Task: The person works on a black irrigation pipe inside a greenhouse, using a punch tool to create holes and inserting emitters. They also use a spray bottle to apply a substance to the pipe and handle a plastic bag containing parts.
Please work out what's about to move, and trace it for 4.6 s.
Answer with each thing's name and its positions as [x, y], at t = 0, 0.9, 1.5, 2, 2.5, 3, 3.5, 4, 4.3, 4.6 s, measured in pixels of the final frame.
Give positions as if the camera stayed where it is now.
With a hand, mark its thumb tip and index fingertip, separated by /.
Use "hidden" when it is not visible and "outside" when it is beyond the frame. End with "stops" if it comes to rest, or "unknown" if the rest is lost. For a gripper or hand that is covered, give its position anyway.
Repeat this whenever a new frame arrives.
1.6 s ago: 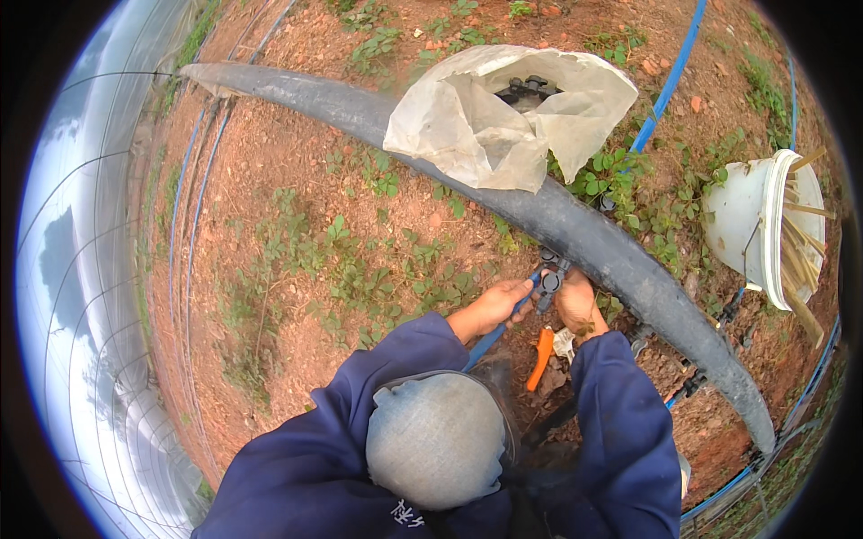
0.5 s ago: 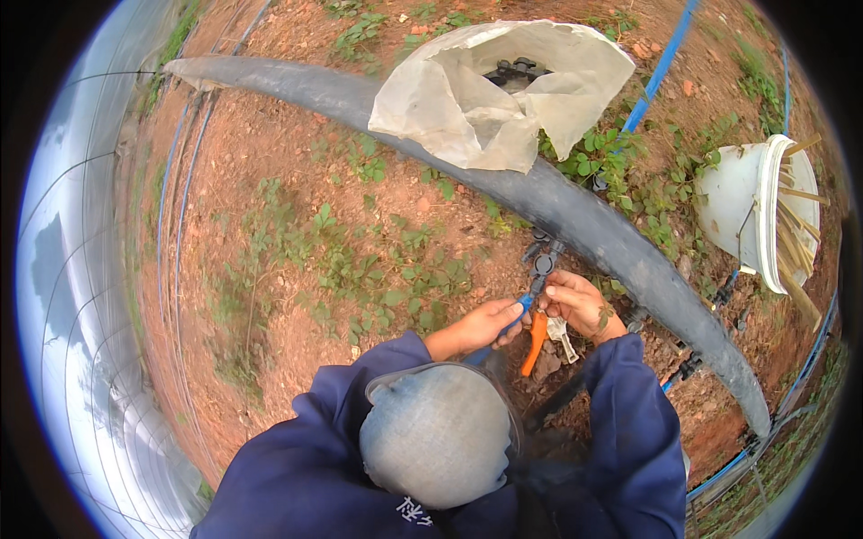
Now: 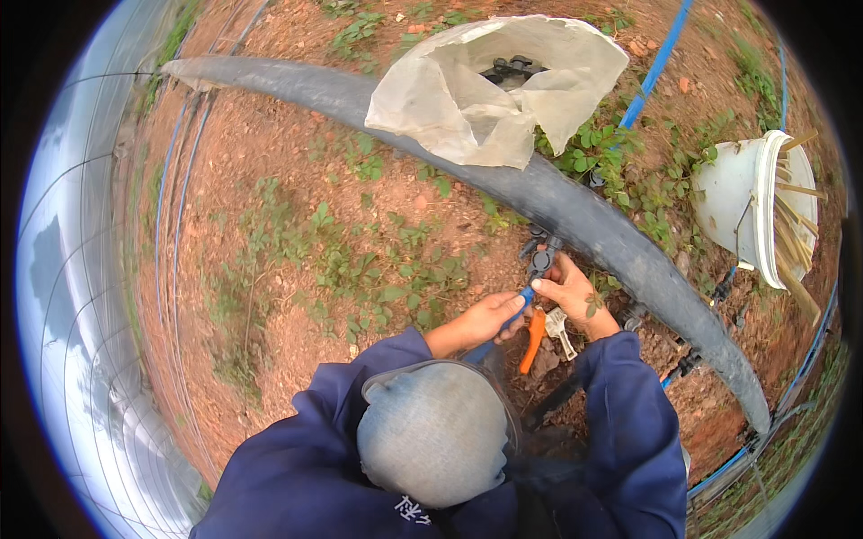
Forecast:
blue flat drip hose: [512, 314] [519, 311] [522, 314] [522, 313] [522, 309] [522, 300] stops
left hand: [522, 298]/[527, 315] [528, 290]/[534, 308] [532, 296]/[537, 315] [528, 291]/[538, 310] [529, 289]/[538, 306] [531, 290]/[540, 303] [529, 289]/[536, 303] stops
right hand: [538, 278]/[540, 251] [540, 277]/[539, 250] [541, 278]/[539, 251] [538, 268]/[534, 257] [539, 270]/[534, 279] [538, 272]/[529, 279] [533, 272]/[531, 277] [533, 268]/[528, 279] stops

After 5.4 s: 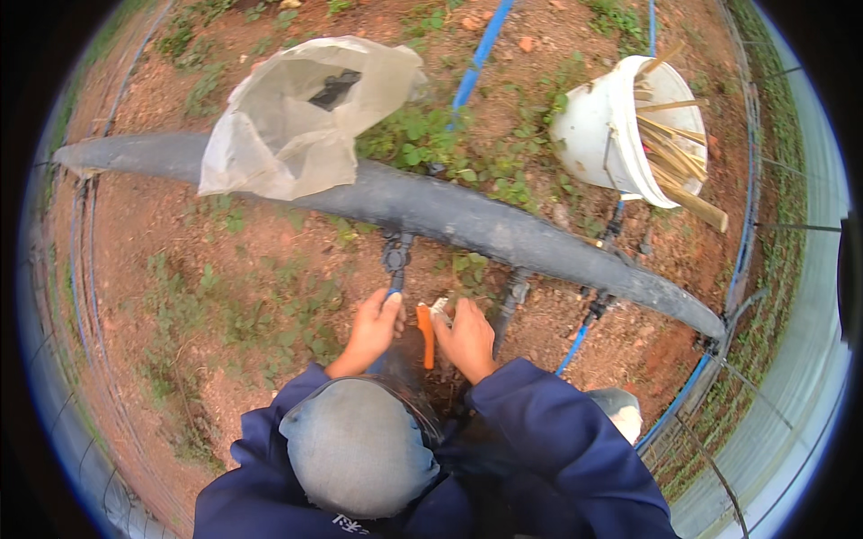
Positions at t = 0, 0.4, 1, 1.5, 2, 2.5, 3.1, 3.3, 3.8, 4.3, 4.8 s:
orange and white punch tool: [430, 329] [436, 330] [556, 469] [586, 467] [702, 509] [821, 354] [773, 121] [699, 100] [657, 92] [649, 27] [650, 2]
white bucket of bamboo stakes: [631, 132] [631, 132] [631, 132] [631, 132] [631, 132] [631, 132] [631, 132] [631, 132] [635, 142] [645, 95] [592, 22]
blue flat drip hose: [391, 305] [392, 315] [393, 336] stops
left hand: [397, 296]/[403, 302] [390, 311]/[391, 316] [356, 376]/[352, 364] [195, 532]/[189, 517] outside outside outside [647, 531]/[629, 533] [764, 500]/[758, 505] [745, 407]/[738, 404] [738, 379]/[734, 376]
right hand: [433, 316]/[449, 310] [459, 329]/[465, 322] [524, 445]/[535, 424] [553, 460]/[549, 457] [671, 497]/[665, 496] [777, 351]/[768, 356] [745, 147]/[739, 155] [682, 128]/[682, 134] [647, 124]/[640, 109] [655, 59]/[643, 52] [632, 22]/[629, 29]

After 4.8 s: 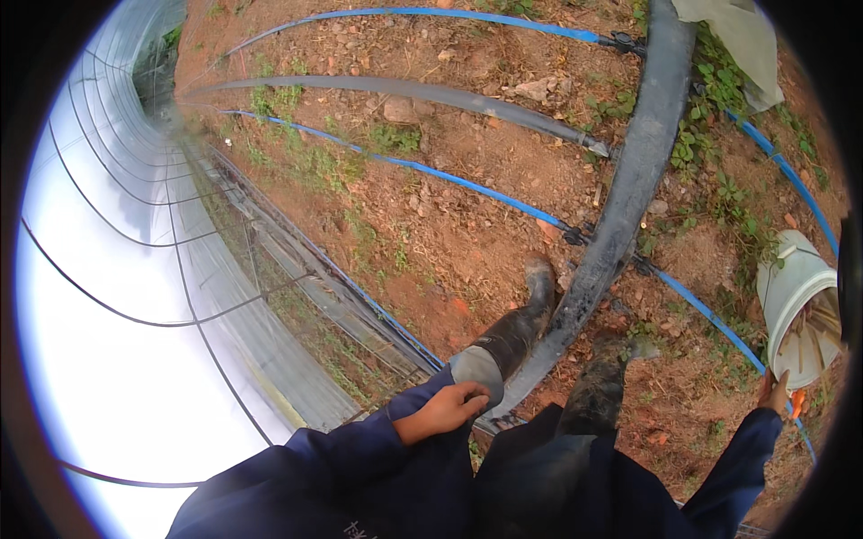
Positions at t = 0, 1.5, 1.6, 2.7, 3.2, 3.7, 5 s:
orange and white punch tool: [797, 402] [624, 291] [631, 285] [663, 219] [673, 236] [664, 269] [662, 265]
left hand: [486, 402]/[487, 398] [604, 330]/[612, 305] [606, 331]/[614, 306] [561, 396]/[565, 390] [612, 275]/[583, 238] [637, 280]/[629, 265] [626, 249]/[633, 249]
right hand: [787, 372]/[781, 369] [621, 304]/[610, 272] [628, 297]/[617, 263] [655, 223]/[651, 187] [670, 232]/[666, 198] [646, 276]/[649, 263] [650, 282]/[653, 261]

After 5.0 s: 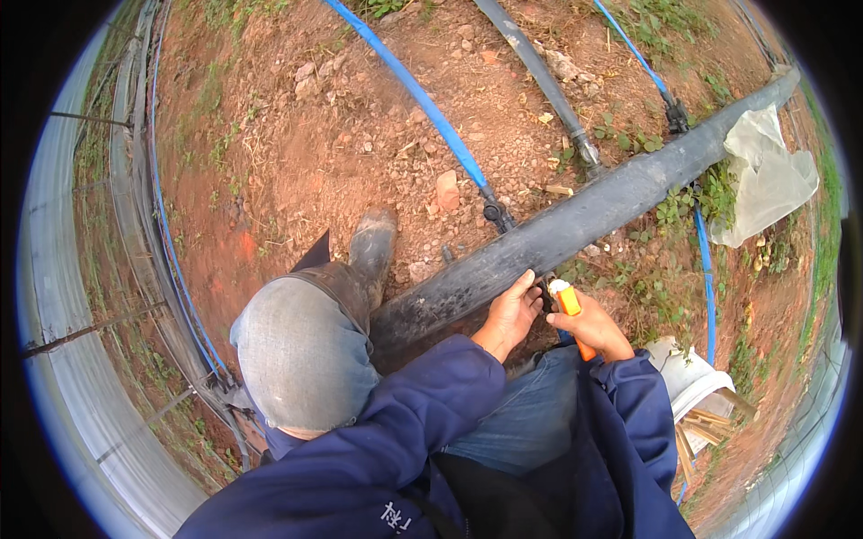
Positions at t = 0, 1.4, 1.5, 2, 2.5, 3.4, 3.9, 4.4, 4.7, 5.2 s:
orange and white punch tool: [569, 307] [561, 303] [561, 303] [559, 299] [551, 294] [610, 309] [591, 308] [588, 321] [575, 313] [633, 325]
left hand: [528, 272]/[531, 276] [535, 282]/[541, 279] [536, 282]/[541, 278] [535, 284]/[541, 280] [531, 282]/[540, 281] [556, 315]/[547, 321] [686, 204]/[670, 184] [697, 198]/[689, 208] [688, 218]/[680, 228] [561, 437]/[541, 425]
right hand: [548, 319]/[552, 299] [547, 313]/[549, 302] [547, 314]/[548, 302] [540, 306]/[548, 302] [536, 293]/[551, 296] [604, 302]/[600, 291] [581, 303]/[582, 295] [575, 316]/[578, 307] [564, 319]/[577, 314] [621, 317]/[621, 319]

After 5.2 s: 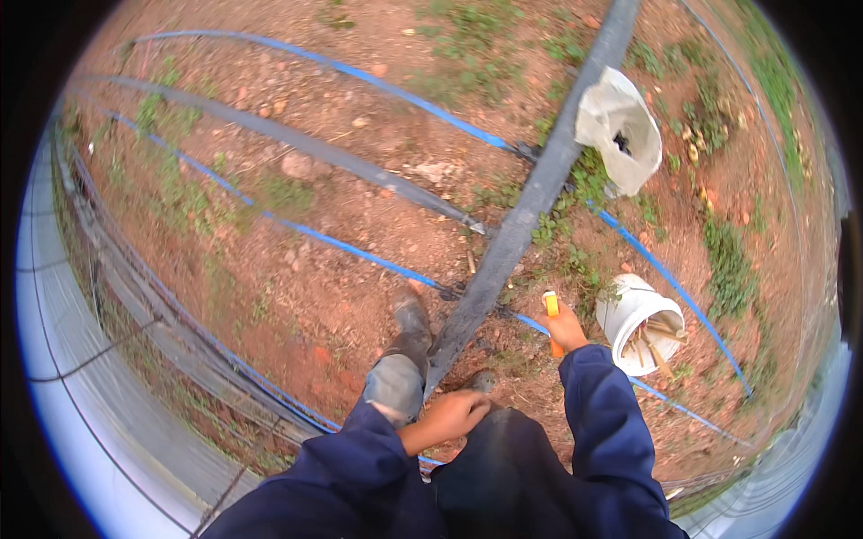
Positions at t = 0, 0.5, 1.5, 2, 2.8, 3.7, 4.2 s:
orange and white punch tool: [552, 313] [565, 299] [514, 319] [511, 287] [598, 212] [592, 195] [588, 192]
left hand: [488, 406]/[484, 402] [340, 491]/[329, 485] outside [265, 462]/[255, 448] [546, 194]/[549, 204] [553, 189]/[558, 195] [563, 187]/[566, 189]
right hand: [538, 316]/[545, 311] [547, 288]/[549, 288] [495, 319]/[494, 314] [491, 285]/[492, 275] [590, 212]/[582, 207] [591, 204]/[584, 192] [592, 199]/[579, 181]

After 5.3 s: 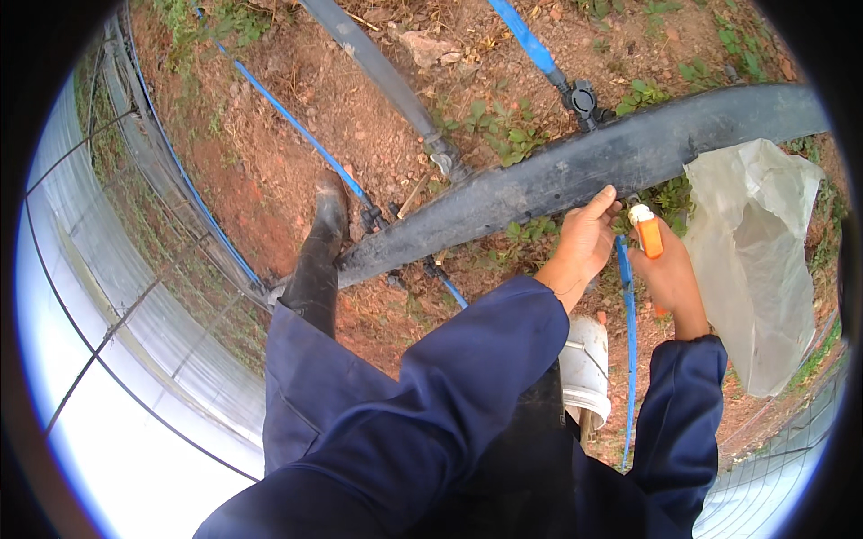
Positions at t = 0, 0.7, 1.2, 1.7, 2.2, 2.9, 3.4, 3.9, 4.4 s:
orange and white punch tool: [649, 239] [635, 228] [634, 212] [582, 306] [572, 303] stops
translucent plastic bag of fittings: [751, 256] [751, 256] [751, 256] [751, 256] [751, 256] [709, 237] [721, 256] [709, 267] [726, 283]
left hand: [607, 186]/[611, 193] [606, 190]/[609, 197] [606, 192]/[609, 193] [449, 326]/[451, 324] [349, 317]/[347, 313] [368, 348]/[367, 347] [385, 363]/[382, 364] [388, 362]/[386, 361] [375, 363]/[376, 360]
right hand: [633, 252]/[639, 227] [620, 239]/[628, 214] [617, 219]/[632, 214] [569, 319]/[605, 294] [522, 420]/[531, 415] [737, 237]/[731, 236] [723, 232]/[725, 232] [719, 242]/[727, 239] [734, 326]/[750, 313]

